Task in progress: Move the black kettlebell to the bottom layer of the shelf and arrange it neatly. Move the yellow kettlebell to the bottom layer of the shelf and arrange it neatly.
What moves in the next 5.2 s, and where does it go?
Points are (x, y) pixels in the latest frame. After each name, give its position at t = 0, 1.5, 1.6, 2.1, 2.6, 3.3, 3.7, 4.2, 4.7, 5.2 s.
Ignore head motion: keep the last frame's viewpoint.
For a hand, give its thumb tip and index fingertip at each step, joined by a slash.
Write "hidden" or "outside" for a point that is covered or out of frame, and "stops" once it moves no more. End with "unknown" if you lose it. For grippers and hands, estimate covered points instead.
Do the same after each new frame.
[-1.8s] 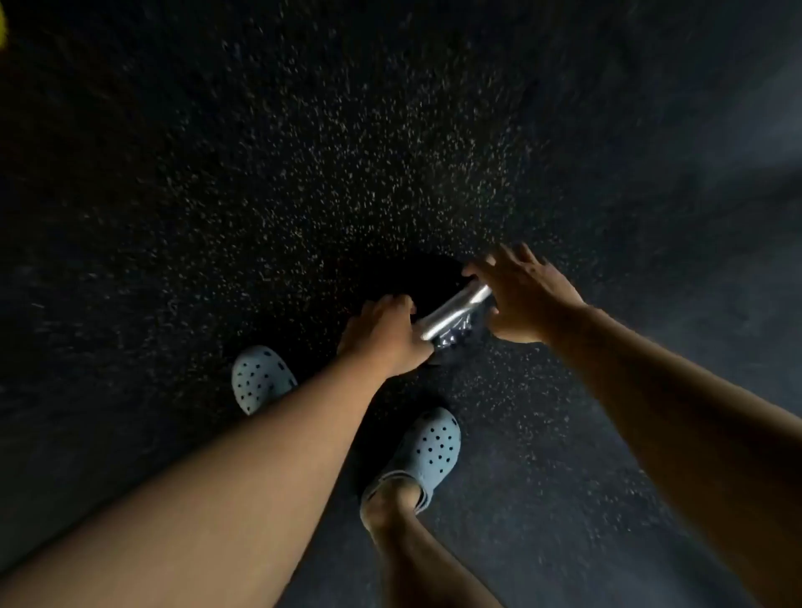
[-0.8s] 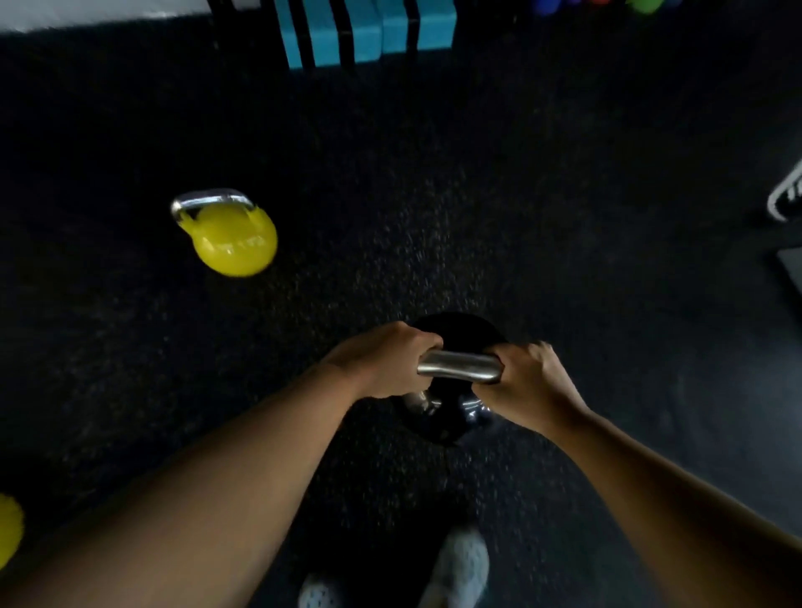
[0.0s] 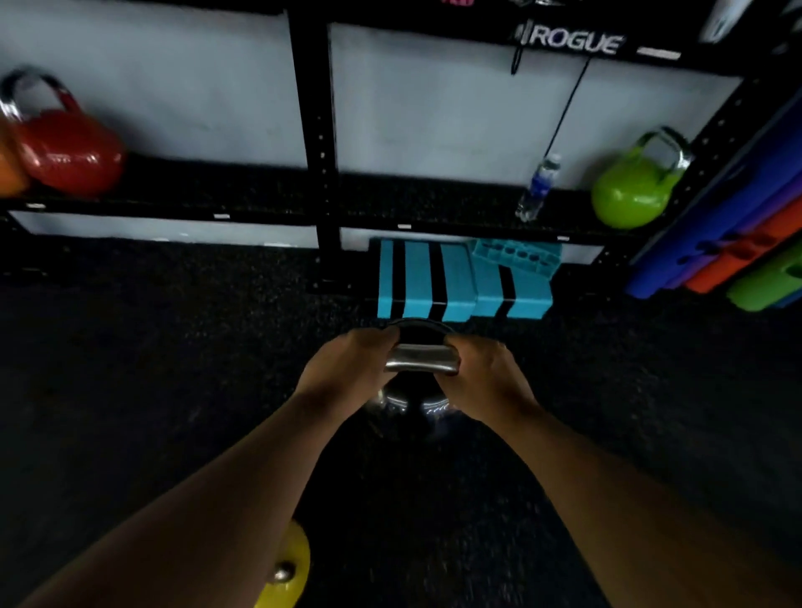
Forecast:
black kettlebell with steel handle: (417, 386) (415, 171) (415, 171) (415, 167) (414, 159) stops
yellow kettlebell with steel handle: (286, 567) (286, 567) (286, 567) (286, 567) (286, 567) (286, 567) (271, 560) (278, 541) (241, 413) (211, 223)
left hand: (401, 356)/(395, 352) (410, 129)/(408, 123) (410, 129)/(408, 123) (404, 130)/(405, 105) (271, 212)/(274, 197) (160, 593)/(160, 560) (214, 578)/(216, 554) (223, 567)/(224, 557) (179, 369)/(179, 370) (167, 185)/(159, 184)
right hand: (438, 363)/(434, 354) (433, 133)/(434, 127) (433, 133)/(435, 127) (428, 127)/(426, 110) (312, 170)/(307, 165) (234, 506)/(232, 504) (268, 587)/(273, 571) (257, 530)/(264, 511) (214, 357)/(233, 346) (194, 181)/(207, 180)

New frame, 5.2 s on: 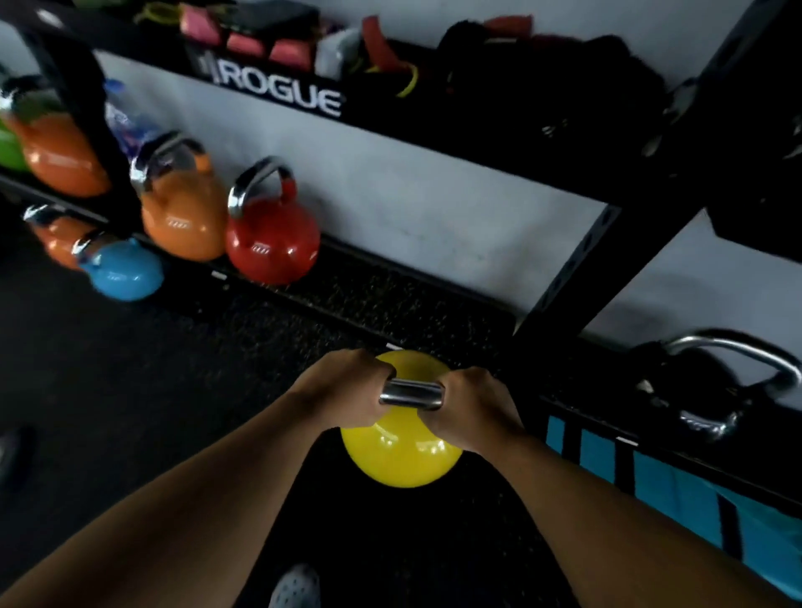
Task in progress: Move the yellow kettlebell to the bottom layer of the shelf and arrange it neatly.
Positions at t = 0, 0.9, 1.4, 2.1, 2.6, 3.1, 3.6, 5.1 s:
yellow kettlebell with steel handle: (403, 420) (444, 311) (447, 304) (444, 296) stops
left hand: (384, 401)/(373, 394) (435, 257)/(438, 252) (444, 252)/(446, 244) (316, 266)/(322, 246) outside unknown
right hand: (421, 409)/(432, 394) (471, 273)/(472, 268) (476, 261)/(480, 254) (370, 238)/(369, 228) outside outside outside outside

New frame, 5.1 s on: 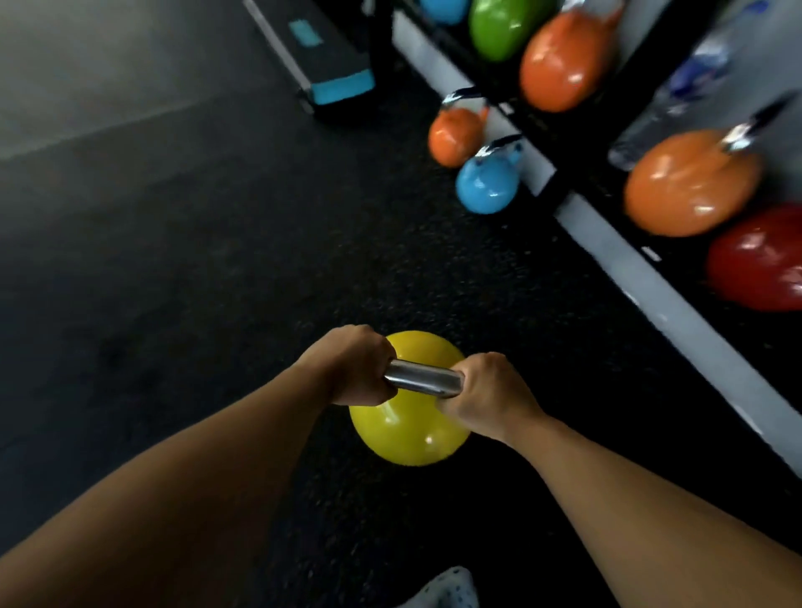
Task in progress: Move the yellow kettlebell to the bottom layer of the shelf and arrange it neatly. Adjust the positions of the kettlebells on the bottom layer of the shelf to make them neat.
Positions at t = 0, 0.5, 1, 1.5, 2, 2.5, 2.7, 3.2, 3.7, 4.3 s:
yellow kettlebell with steel handle: (411, 399) (659, 348) (801, 374) outside outside outside stops
left hand: (397, 385)/(390, 378) (717, 291)/(701, 279) outside outside outside outside outside outside outside outside
right hand: (452, 400)/(472, 400) (780, 327)/(784, 330) outside outside outside outside outside outside outside outside

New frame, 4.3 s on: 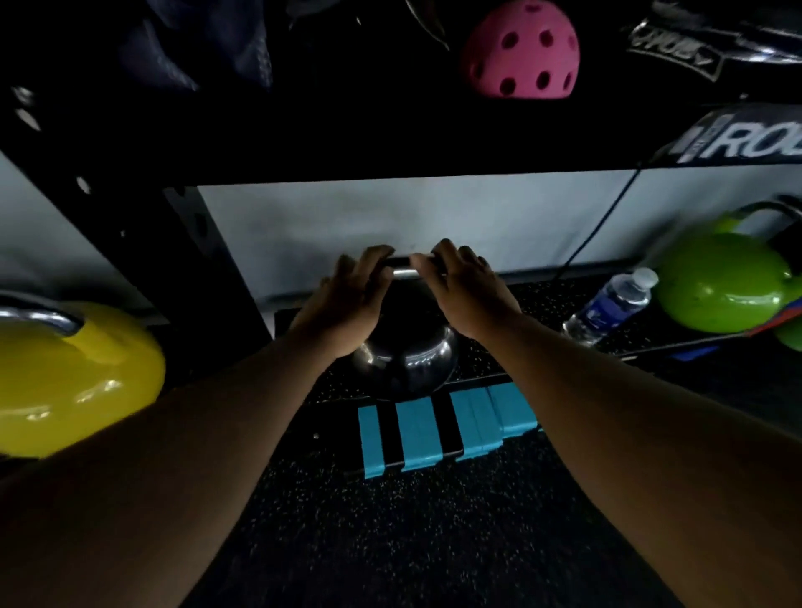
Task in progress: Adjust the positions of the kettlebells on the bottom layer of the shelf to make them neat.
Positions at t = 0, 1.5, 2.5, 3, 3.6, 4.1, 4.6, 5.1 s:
black kettlebell with steel handle: (406, 338) (374, 327) (393, 319) stops
yellow kettlebell with steel handle: (69, 376) (69, 376) (69, 376) (69, 376) (52, 378) (69, 368) (63, 374) (62, 371)
left hand: (388, 267)/(392, 249) (371, 227)/(365, 216) (358, 302)/(353, 297) (5, 408)/(13, 399) outside outside outside outside
right hand: (419, 281)/(419, 259) (410, 263)/(401, 241) (407, 270)/(408, 258) (133, 365)/(136, 364) outside/(2, 294) outside/(15, 312) outside outside

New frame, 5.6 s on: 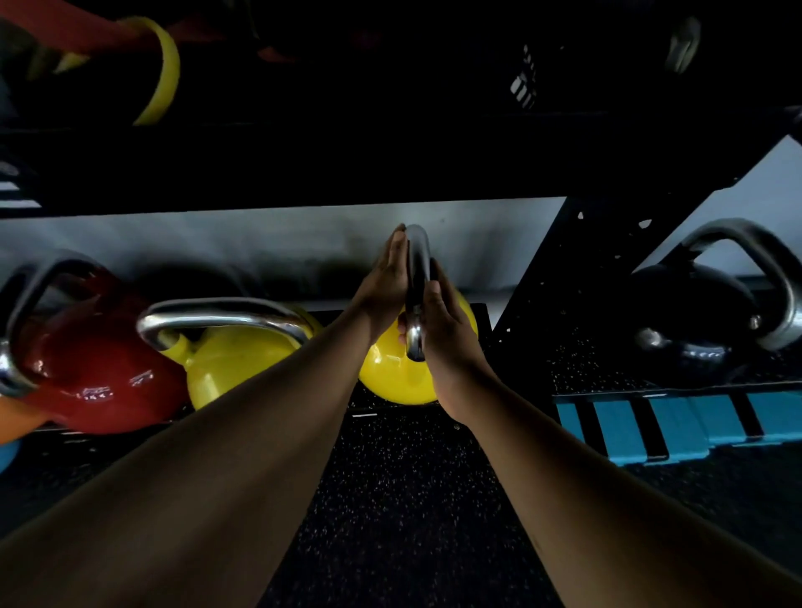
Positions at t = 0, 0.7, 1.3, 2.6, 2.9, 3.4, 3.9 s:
yellow kettlebell with steel handle: (241, 356) (241, 356) (241, 356) (265, 356) stops
left hand: (401, 246)/(402, 231) (401, 240)/(399, 231) (237, 266)/(228, 265) (205, 262)/(206, 243) (203, 252)/(217, 237) stops
right hand: (432, 282)/(424, 257) (432, 282)/(420, 259) (345, 296)/(358, 256) (217, 305)/(232, 283) (219, 304)/(231, 279) (214, 302)/(223, 274) (217, 299)/(227, 273)

